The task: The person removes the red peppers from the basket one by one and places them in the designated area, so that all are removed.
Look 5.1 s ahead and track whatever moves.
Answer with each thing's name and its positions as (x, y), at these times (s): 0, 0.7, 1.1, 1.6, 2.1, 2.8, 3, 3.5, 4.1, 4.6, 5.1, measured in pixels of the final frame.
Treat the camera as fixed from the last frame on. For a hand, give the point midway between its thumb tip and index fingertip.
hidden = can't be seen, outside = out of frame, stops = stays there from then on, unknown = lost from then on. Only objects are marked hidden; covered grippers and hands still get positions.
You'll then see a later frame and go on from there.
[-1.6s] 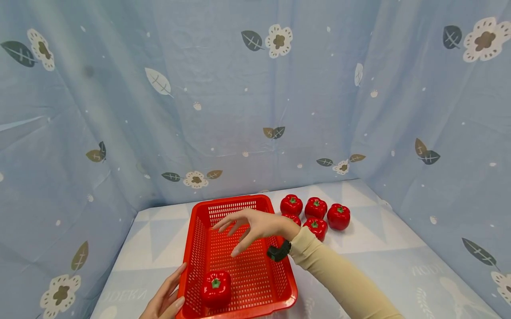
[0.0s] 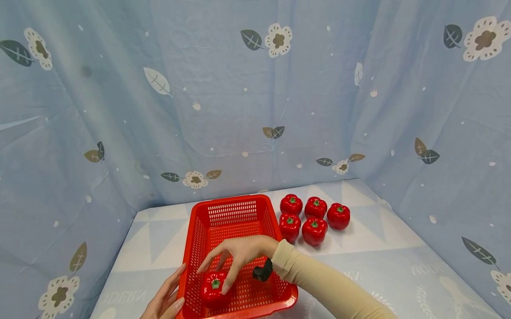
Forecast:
red bell pepper: (215, 290) (215, 290) (214, 290) (214, 286) (217, 275) (229, 256) (234, 249) (254, 232) (280, 215) (301, 212) (322, 217)
right hand: (209, 280) (210, 286) (209, 287) (209, 282) (212, 271) (224, 254) (229, 246) (248, 228) (276, 212) (298, 209) (320, 212)

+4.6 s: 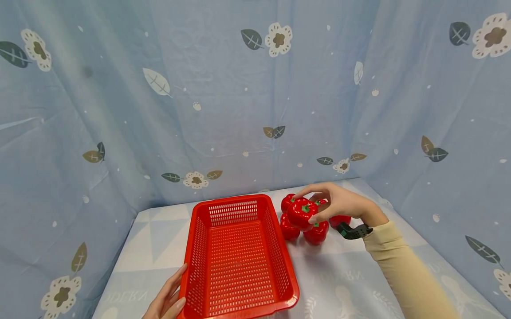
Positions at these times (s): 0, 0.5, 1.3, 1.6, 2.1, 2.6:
red bell pepper: (303, 214) (324, 218) (341, 230) (343, 235) (343, 239) hidden
right hand: (300, 210) (322, 213) (340, 224) (341, 229) (342, 233) unknown

